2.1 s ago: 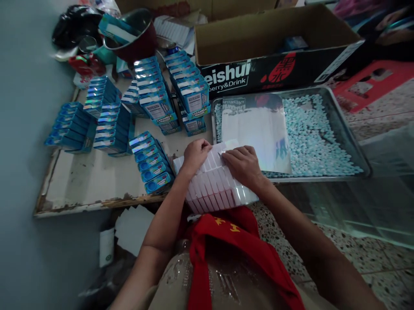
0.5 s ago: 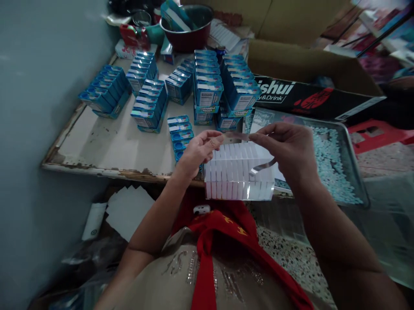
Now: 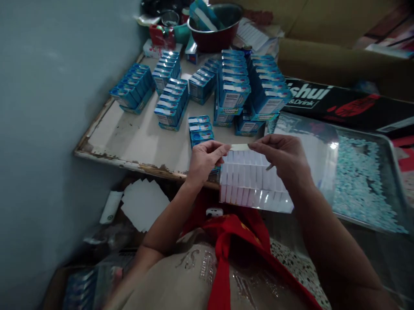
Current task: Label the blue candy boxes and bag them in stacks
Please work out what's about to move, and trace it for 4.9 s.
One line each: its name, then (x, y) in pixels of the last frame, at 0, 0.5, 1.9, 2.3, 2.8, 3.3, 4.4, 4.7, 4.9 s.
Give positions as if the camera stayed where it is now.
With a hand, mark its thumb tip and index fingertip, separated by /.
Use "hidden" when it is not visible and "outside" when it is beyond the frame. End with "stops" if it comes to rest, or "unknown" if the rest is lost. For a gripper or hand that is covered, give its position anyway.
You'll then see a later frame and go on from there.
holographic label strip: (239, 147) (192, 138) (200, 134) stops
holographic label strip: (270, 166) (211, 148) (203, 137) (201, 140) (195, 146) (196, 145) (202, 142) stops
left hand: (232, 144)/(226, 151) (186, 135)/(183, 143) (194, 143)/(185, 149) (197, 137)/(190, 145) (191, 144)/(183, 150) unknown
right hand: (245, 145)/(252, 150) (199, 135)/(203, 138) (205, 137)/(217, 127) (206, 137)/(216, 128) (203, 144)/(209, 137) (202, 143)/(211, 137) (286, 146)/(280, 135) (283, 156)/(275, 143) (289, 154)/(279, 149)

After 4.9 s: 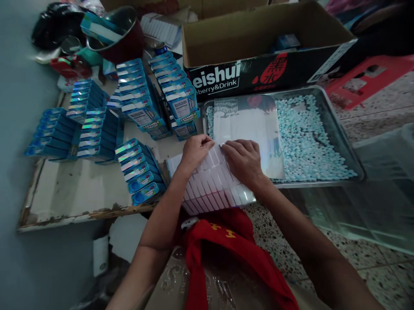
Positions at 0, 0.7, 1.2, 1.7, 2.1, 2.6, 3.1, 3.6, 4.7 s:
holographic label strip: hidden (224, 151) (214, 160) (143, 194) (134, 195) (144, 191) (129, 201) (129, 201) hidden
holographic label strip: hidden hidden (242, 182) (203, 189) (180, 193) (157, 197) (141, 210) (134, 208) hidden
left hand: (213, 143)/(214, 146) (212, 140)/(214, 144) (200, 157)/(206, 159) (137, 197)/(136, 198) (126, 198)/(126, 200) (134, 193)/(134, 191) (135, 218)/(140, 217) (124, 213)/(125, 220) (109, 179)/(95, 177)
right hand: (227, 152)/(220, 149) (228, 155)/(227, 159) (219, 158)/(224, 162) (148, 187)/(159, 190) (140, 189)/(147, 191) (146, 185)/(154, 181) unknown

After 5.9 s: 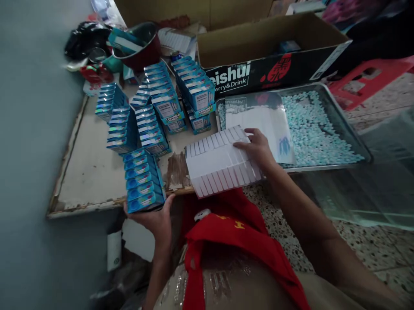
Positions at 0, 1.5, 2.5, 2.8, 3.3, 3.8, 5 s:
gridded sticker backing sheet: (223, 162) outside hidden hidden hidden hidden hidden
holographic sticker sheet: (259, 127) (259, 127) (259, 127) (258, 126) (260, 120) (259, 136) (251, 149)
left hand: (168, 198)/(123, 206) outside unknown

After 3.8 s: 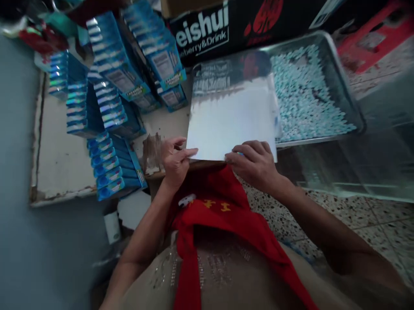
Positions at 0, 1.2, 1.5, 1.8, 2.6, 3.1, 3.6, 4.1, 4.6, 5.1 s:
holographic sticker sheet: (233, 112) (223, 129) (219, 138) (220, 124) (160, 160) (183, 160) (193, 150) (195, 152) (197, 157) (200, 162)
left hand: (190, 150)/(197, 152) (196, 187)/(194, 185) (189, 177)/(187, 169) (122, 110)/(118, 109) (77, 61)/(90, 82) (178, 104)/(182, 106) (205, 117)/(207, 114) (199, 118)/(201, 122) (196, 125)/(195, 130) (188, 130)/(190, 132)
right hand: (231, 160)/(230, 156) (191, 169)/(187, 165) (177, 155)/(178, 156) (126, 87)/(92, 59) (132, 79)/(111, 68) (186, 113)/(186, 98) unknown

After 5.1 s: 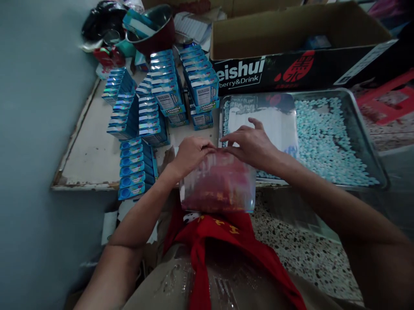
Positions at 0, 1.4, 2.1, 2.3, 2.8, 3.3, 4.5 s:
holographic sticker sheet: (217, 180) (226, 178) (227, 177) (228, 177) (228, 173) (266, 151) hidden
left hand: (213, 148)/(215, 151) (197, 149)/(201, 149) (198, 148)/(198, 141) (200, 149)/(199, 144) (199, 142)/(192, 143) (214, 119)/(208, 126) unknown
right hand: (226, 145)/(222, 148) (212, 145)/(211, 148) (211, 142)/(212, 149) (211, 143)/(212, 149) (226, 154)/(218, 130) (270, 95)/(277, 99) (210, 158)/(212, 165)

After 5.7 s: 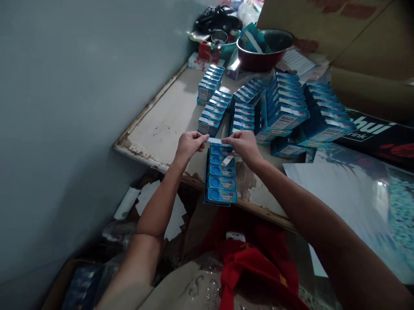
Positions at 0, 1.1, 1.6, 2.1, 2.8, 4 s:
holographic sticker sheet: (340, 215) (340, 215) (340, 215) (340, 215) (374, 213) (390, 217)
holographic label strip: (227, 160) (230, 147) (215, 148) (216, 150) (225, 144) (225, 144)
left hand: (209, 135)/(206, 142) (227, 151)/(219, 156) (209, 147)/(203, 150) (213, 148)/(203, 154) (305, 184)/(311, 176) (298, 157)/(297, 161)

